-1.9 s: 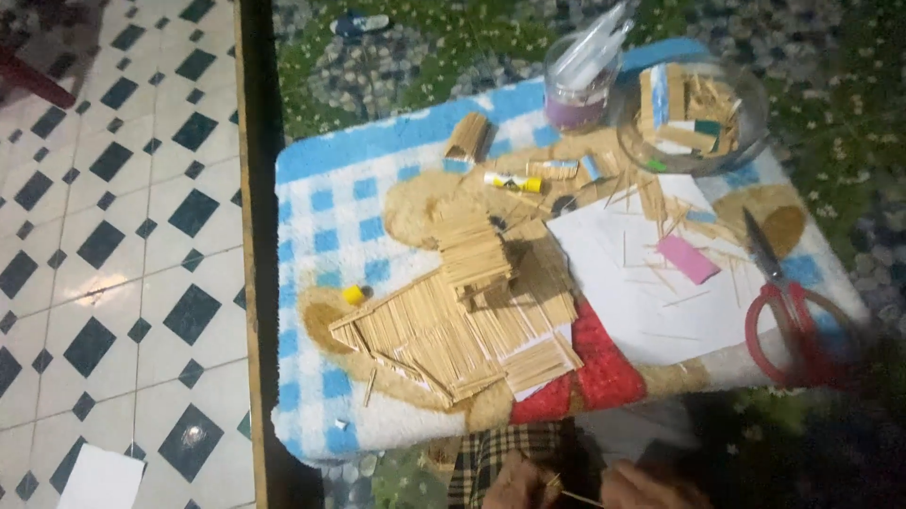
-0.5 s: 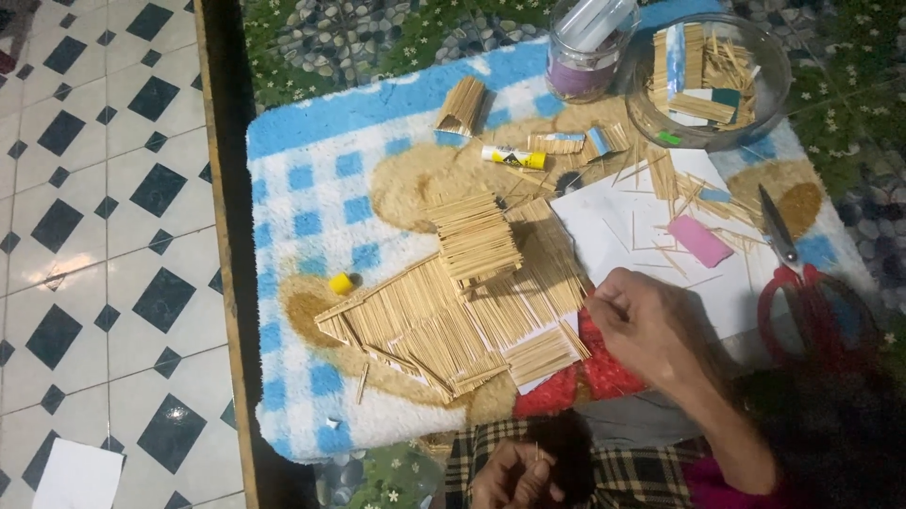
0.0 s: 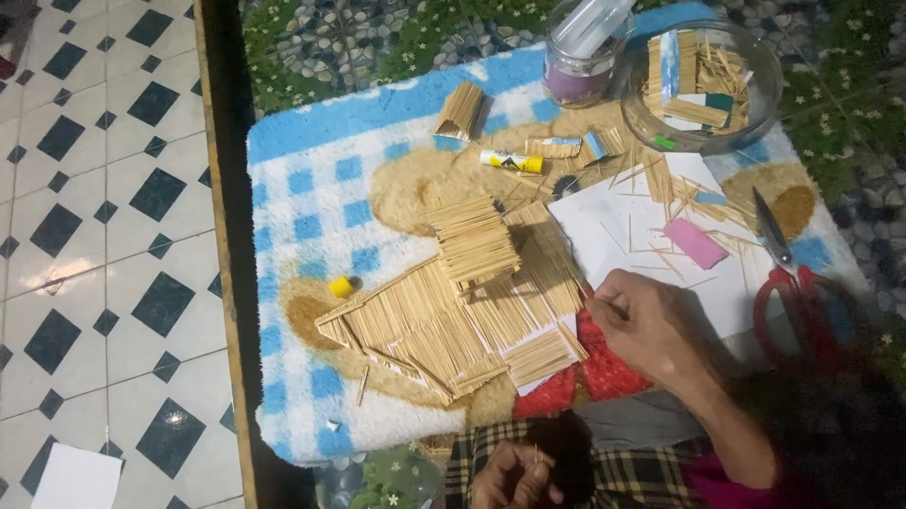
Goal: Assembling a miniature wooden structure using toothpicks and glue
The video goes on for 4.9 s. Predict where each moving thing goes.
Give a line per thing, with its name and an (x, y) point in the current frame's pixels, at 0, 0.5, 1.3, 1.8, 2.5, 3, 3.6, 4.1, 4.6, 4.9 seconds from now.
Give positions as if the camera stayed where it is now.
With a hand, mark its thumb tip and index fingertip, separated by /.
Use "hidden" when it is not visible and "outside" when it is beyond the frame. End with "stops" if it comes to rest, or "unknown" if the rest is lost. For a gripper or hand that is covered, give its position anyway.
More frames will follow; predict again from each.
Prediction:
thin wooden toothpick: (582, 291) (580, 294) (580, 292) (579, 292) (578, 295) (578, 303) hidden hidden hidden (608, 431)
thin wooden toothpick: (538, 458) (536, 461) (536, 460) (537, 460) (537, 461) (540, 466) hidden hidden hidden (578, 469)
left hand: (543, 460)/(549, 467) (544, 462)/(548, 467) (543, 459)/(549, 467) (541, 459)/(549, 469) (542, 461)/(550, 469) (546, 469)/(552, 473) (575, 498)/(578, 491) (590, 480)/(595, 479) (601, 471)/(603, 471) (589, 479)/(586, 477)
right hand: (595, 307)/(607, 325) (594, 311)/(601, 324) (593, 304)/(600, 319) (596, 304)/(613, 322) (588, 306)/(611, 322) (585, 310)/(611, 328) (559, 477)/(571, 475) (578, 465)/(596, 472) (595, 450)/(604, 449) (617, 411)/(619, 430)

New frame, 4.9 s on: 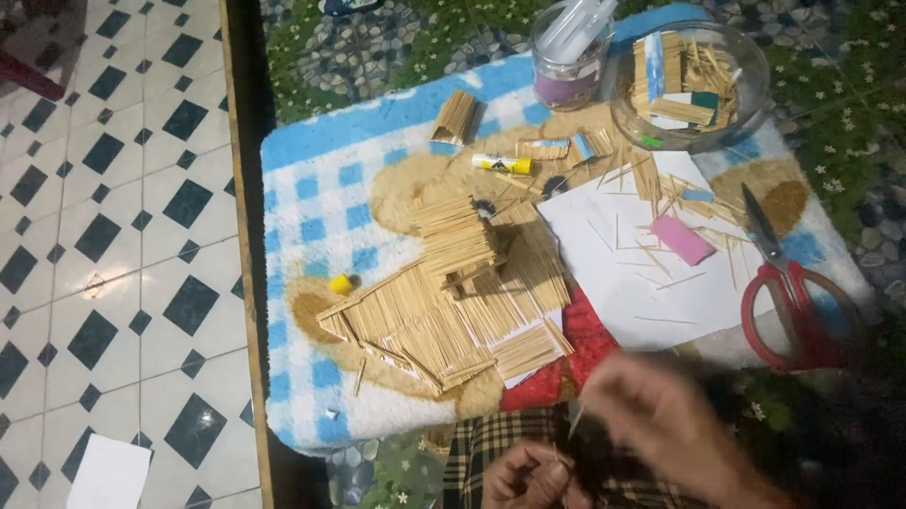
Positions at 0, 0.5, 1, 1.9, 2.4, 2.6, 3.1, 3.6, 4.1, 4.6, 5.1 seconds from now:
thin wooden toothpick: (578, 417) (577, 272) (566, 271) (564, 269) (567, 269) (565, 269) (566, 270) (568, 270) (568, 369) (542, 475) (546, 475)
thin wooden toothpick: (558, 457) (538, 459) (538, 459) (532, 456) (534, 456) (535, 457) (535, 457) (534, 457) (540, 466) (534, 493) (533, 491)
left hand: (568, 467)/(565, 465) (548, 465)/(552, 468) (548, 467)/(553, 469) (543, 466)/(549, 466) (546, 463)/(550, 467) (543, 462)/(551, 467) (546, 467)/(552, 467) (544, 466)/(550, 468) (544, 476)/(552, 468) (526, 475)/(540, 464) (528, 471)/(539, 466)
right hand: (587, 397)/(589, 416) (590, 265)/(590, 270) (579, 264)/(580, 267) (578, 264)/(578, 264) (581, 262)/(581, 267) (580, 265)/(578, 267) (575, 264)/(578, 268) (579, 266)/(579, 269) (598, 358)/(585, 367) (558, 483)/(560, 494) (574, 497)/outside

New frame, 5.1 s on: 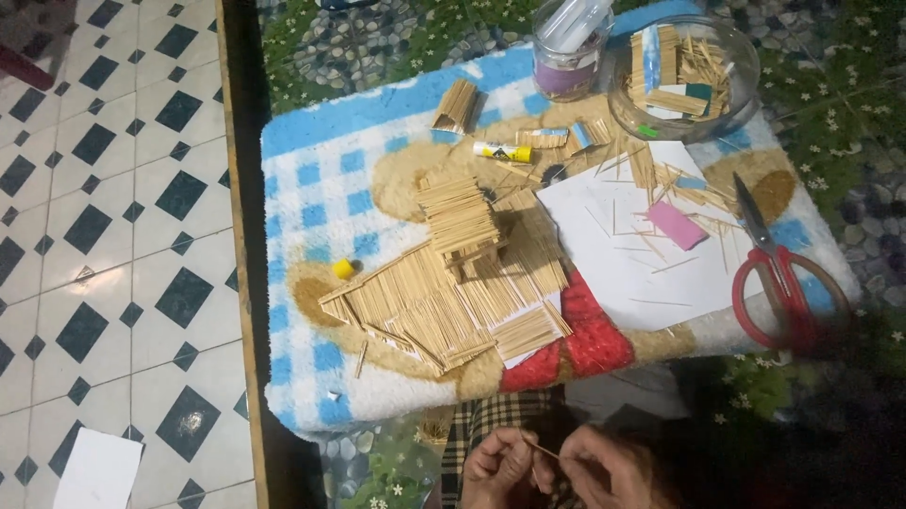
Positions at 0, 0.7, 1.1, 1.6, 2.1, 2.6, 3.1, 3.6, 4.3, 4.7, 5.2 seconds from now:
thin wooden toothpick: (544, 450) (574, 269) (571, 266) (565, 265) (561, 264) (562, 263) (560, 262) (560, 267) stops
right hand: (571, 470)/(573, 482) (604, 292)/(597, 299) (593, 281)/(594, 291) (591, 287)/(592, 293) (595, 292)/(587, 300) (597, 300)/(584, 307) (588, 294)/(587, 304) (585, 289)/(585, 300) (584, 290)/(587, 305) (586, 291)/(587, 307) (577, 282)/(592, 306)

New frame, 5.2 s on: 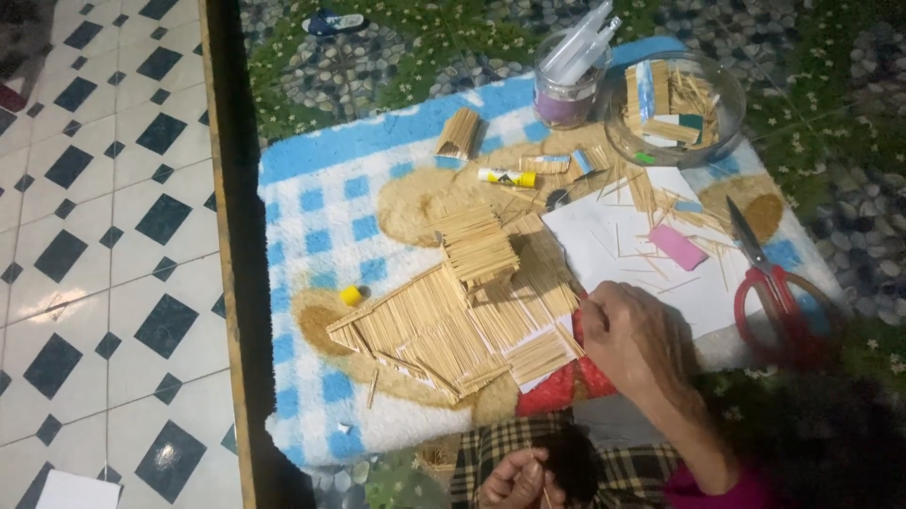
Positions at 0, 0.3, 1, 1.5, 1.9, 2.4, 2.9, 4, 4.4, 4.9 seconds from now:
thin wooden toothpick: (575, 294) (574, 292) (575, 295) (580, 305) (587, 302) (596, 299) (604, 296) (604, 285) (603, 282) (592, 286)
thin wooden toothpick: (545, 489) (544, 491) (546, 495) (552, 499) (571, 478) stops
left hand: (537, 462)/(549, 456) (537, 464)/(547, 455) (538, 465)/(549, 455) (545, 467)/(552, 458) (575, 489)/(583, 485) (581, 476)/(586, 478) (576, 473)/(583, 471) (582, 478)/(585, 472) (575, 473)/(578, 468) (573, 472)/(577, 467)
right hand: (592, 303)/(609, 327) (592, 304)/(603, 322) (595, 305)/(608, 336) (592, 319)/(599, 332) (569, 454)/(581, 474) (637, 317)/(626, 309) (626, 310)/(616, 299) (653, 352)/(648, 367) (616, 273)/(618, 273) (603, 274)/(604, 277)

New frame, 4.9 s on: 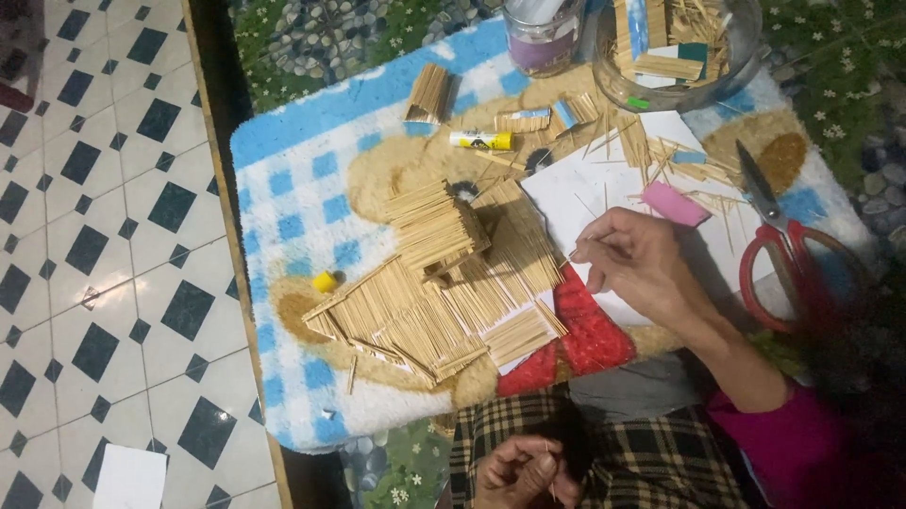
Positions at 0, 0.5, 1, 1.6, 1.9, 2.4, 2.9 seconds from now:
thin wooden toothpick: (565, 263) (567, 259) (564, 261) (561, 259) (559, 259) (570, 260) (544, 402)
left hand: (554, 456)/(559, 449) (553, 455)/(558, 448) (554, 456)/(561, 449) (552, 459)/(557, 449) (552, 455)/(557, 449) (551, 457)/(556, 449) (543, 473)/(552, 446)
right hand: (577, 249)/(579, 252) (579, 242)/(583, 246) (578, 247)/(578, 251) (577, 248)/(577, 251) (576, 249)/(577, 253) (585, 251)/(583, 253) (557, 393)/(558, 410)

